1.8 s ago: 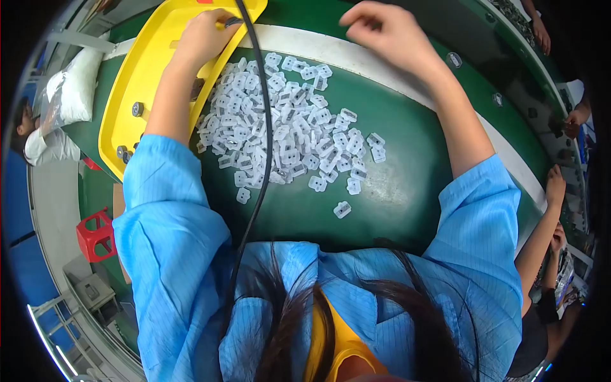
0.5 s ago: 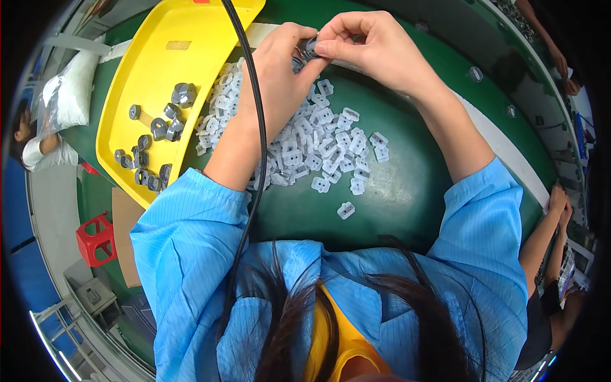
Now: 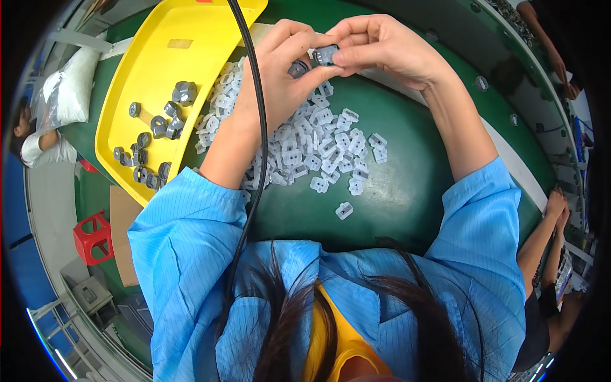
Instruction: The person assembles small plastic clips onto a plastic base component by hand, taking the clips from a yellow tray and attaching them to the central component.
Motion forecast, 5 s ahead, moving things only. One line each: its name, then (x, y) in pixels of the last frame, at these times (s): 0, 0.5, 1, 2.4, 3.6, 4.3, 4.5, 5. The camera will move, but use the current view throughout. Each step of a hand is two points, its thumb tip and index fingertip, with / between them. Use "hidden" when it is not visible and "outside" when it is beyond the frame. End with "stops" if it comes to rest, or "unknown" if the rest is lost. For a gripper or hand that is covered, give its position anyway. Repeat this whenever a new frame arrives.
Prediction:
dark gray plastic base: (326, 55) (341, 49) hidden (505, 106) stops
dark gray plastic base: (298, 69) (308, 71) (295, 43) (297, 26) (310, 34) (304, 37) (310, 38) (321, 51)
white plastic clip: hidden hidden hidden (302, 24) (309, 39) (307, 39) (310, 38) hidden
left hand: (336, 72)/(331, 43) (351, 67)/(336, 30) (304, 52)/(306, 35) (280, 18)/(300, 13) (291, 21)/(308, 22) (290, 19)/(311, 31) (296, 21)/(314, 35) (322, 37)/(309, 27)
right hand: (333, 56)/(329, 51) (339, 45)/(321, 38) (367, 36)/(362, 30) (308, 23)/(303, 26) (326, 48)/(327, 39) (313, 42)/(313, 35) (320, 31)/(322, 29) (321, 41)/(316, 40)

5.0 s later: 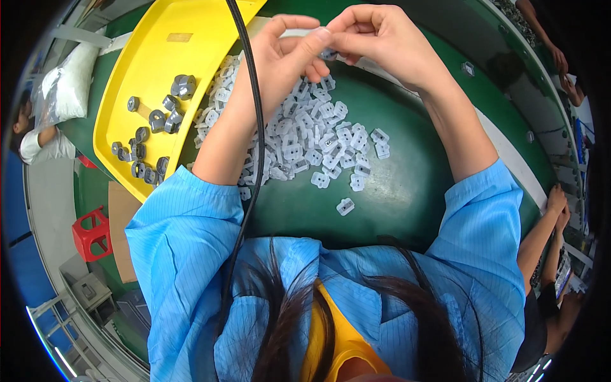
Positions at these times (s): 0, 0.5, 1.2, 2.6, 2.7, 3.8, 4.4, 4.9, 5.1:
dark gray plastic base: (328, 53) (360, 48) hidden (435, 35) stops
dark gray plastic base: hidden hidden (196, 75) (232, 207) (232, 206) (303, 34) (325, 39) (322, 46) (310, 29)
dark gray plastic base: hidden hidden hidden hidden hidden (293, 43) (300, 42) (301, 53) (285, 41)
left hand: (330, 39)/(317, 27) (356, 73)/(354, 39) (203, 86)/(212, 59) (246, 216)/(254, 204) (247, 219)/(254, 206) (312, 42)/(300, 20) (326, 53)/(324, 24) (326, 54)/(323, 27) (318, 45)/(307, 15)
right hand: (329, 43)/(324, 41) (362, 42)/(347, 31) (367, 20)/(364, 15) (347, 144)/(351, 121) (345, 138)/(349, 114) (310, 34)/(321, 34) (327, 33)/(326, 32) (325, 38)/(319, 35) (323, 31)/(325, 21)

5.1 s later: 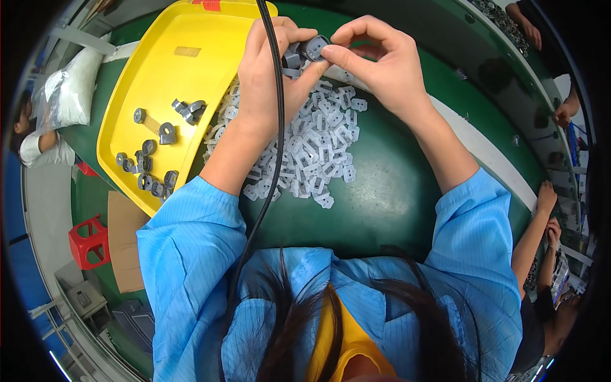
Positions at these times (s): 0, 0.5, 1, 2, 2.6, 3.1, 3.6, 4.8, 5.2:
dark gray plastic base: (316, 48) (324, 63) (329, 52) (453, 78) stops
dark gray plastic base: (292, 59) (304, 68) (306, 60) (300, 50) (318, 56) (333, 66) (359, 41) (415, 48) (415, 48)
dark gray plastic base: hidden hidden hidden (292, 56) (310, 61) (321, 64) (316, 53) (352, 66) (364, 72)
dark gray plastic base: hidden hidden hidden (275, 61) (296, 68) (305, 68) (288, 50) (322, 63) (330, 64)
left hand: (323, 64)/(314, 35) (330, 73)/(327, 45) (338, 70)/(329, 37) (310, 61)/(293, 38) (325, 70)/(310, 44) (333, 80)/(332, 52) (311, 54)/(309, 37) (339, 80)/(339, 46) (345, 84)/(349, 51)
right hand: (329, 51)/(331, 41) (331, 57)/(331, 54) (329, 47)/(324, 40) (339, 65)/(347, 62) (320, 57)/(323, 54) (332, 63)/(333, 60) (358, 38)/(357, 33) (339, 69)/(348, 65) (354, 62)/(350, 60)

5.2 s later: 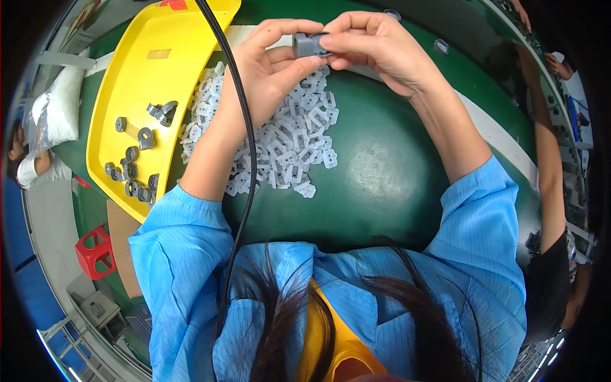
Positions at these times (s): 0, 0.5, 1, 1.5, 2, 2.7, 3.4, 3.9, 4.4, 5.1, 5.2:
dark gray plastic base: (320, 44) (310, 39) (361, 17) (473, 77) stops
dark gray plastic base: (302, 45) (297, 38) (274, 34) (283, 46) (303, 50) (330, 54) (377, 37) (414, 29) stops
dark gray plastic base: hidden hidden hidden hidden hidden (163, 119) (168, 68) (298, 30) (309, 35) (308, 34) (313, 34)
dark gray plastic base: hidden hidden hidden hidden hidden hidden (160, 75) (283, 39) (296, 44) (289, 45) (291, 45)
white plastic clip: hidden hidden hidden (313, 60) (308, 48) (330, 53) hidden hidden hidden hidden hidden
white plastic clip: hidden hidden hidden hidden hidden hidden hidden (317, 91) (311, 36) stops
left hand: (317, 64)/(318, 28) (317, 56)/(315, 22) (284, 36)/(280, 17) (297, 55)/(283, 30) (314, 60)/(306, 36) (309, 74)/(326, 40) (179, 79)/(174, 57) (300, 43)/(289, 13) (323, 56)/(307, 22) (312, 57)/(302, 22) (310, 54)/(304, 21)
right hand: (325, 39)/(322, 38) (319, 45)/(319, 31) (363, 23)/(368, 14) (318, 56)/(324, 55) (308, 46)/(315, 38) (336, 43)/(317, 34) (340, 28)/(339, 19) (315, 93)/(322, 79) (315, 36)/(316, 34) (311, 30)/(312, 31) (315, 27)/(312, 26)

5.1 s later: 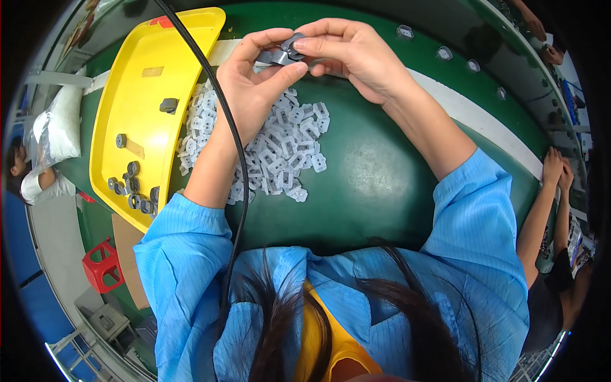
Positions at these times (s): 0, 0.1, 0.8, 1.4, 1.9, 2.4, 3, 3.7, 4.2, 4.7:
dark gray plastic base: (295, 46) (301, 46) (291, 49) (358, 21) (415, 44) stops
dark gray plastic base: (279, 56) (281, 57) (280, 58) (231, 40) (266, 46) (282, 43) (291, 54) (298, 59) (326, 47) (388, 35)
dark gray plastic base: (264, 56) (263, 55) (268, 65) (256, 92) hidden hidden hidden hidden hidden hidden
white plastic clip: hidden hidden hidden (324, 109) (321, 107) (291, 40) (295, 51) hidden hidden hidden
left hand: (303, 67)/(290, 32) (300, 64)/(291, 31) (307, 68)/(291, 44) (251, 31)/(251, 41) (273, 52)/(268, 34) (294, 58)/(284, 27) (305, 64)/(294, 36) (309, 68)/(302, 41) (289, 76)/(290, 44) (234, 122)/(239, 86)
right hand: (298, 40)/(300, 41) (303, 36)/(300, 35) (306, 46)/(303, 35) (361, 17)/(361, 13) (327, 105)/(324, 94) (298, 38)/(296, 37) (298, 44)/(298, 43) (299, 56)/(297, 48) (325, 41)/(323, 30) (332, 125)/(326, 105)

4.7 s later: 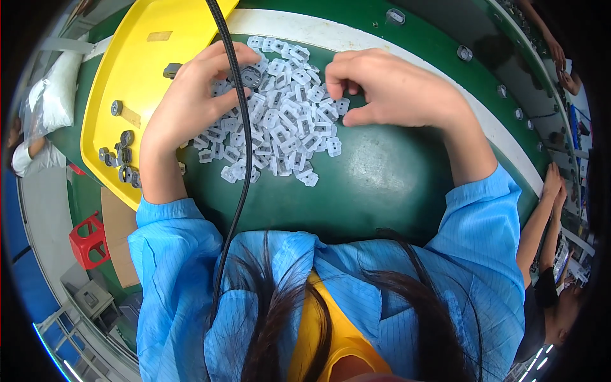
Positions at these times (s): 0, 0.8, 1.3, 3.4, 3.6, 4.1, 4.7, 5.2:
dark gray plastic base: hidden (307, 30) (315, 37) hidden hidden (435, 27) stops
bunch of dark gray plastic bases: (116, 156) (116, 156) (116, 156) (131, 108) (157, 68) (283, 42) (283, 19) (303, 33)
white plastic clip: (341, 106) (322, 33) (319, 37) hidden hidden hidden hidden hidden
white plastic clip: hidden hidden hidden hidden hidden hidden (327, 57) (318, 19)
left hand: (245, 95)/(256, 57) (316, 41)/(316, 20) (298, 18)/(324, 31) (156, 103)/(147, 85) (184, 64)/(182, 52) (274, 9)/(273, 9) (286, 30)/(280, 5) (312, 42)/(299, 11)
right hand: (351, 111)/(347, 89) (331, 36)/(328, 36) (325, 36)/(334, 44) outside (365, 16)/(361, 4) (342, 34)/(339, 27) (333, 59)/(331, 42) (328, 23)/(333, 22)

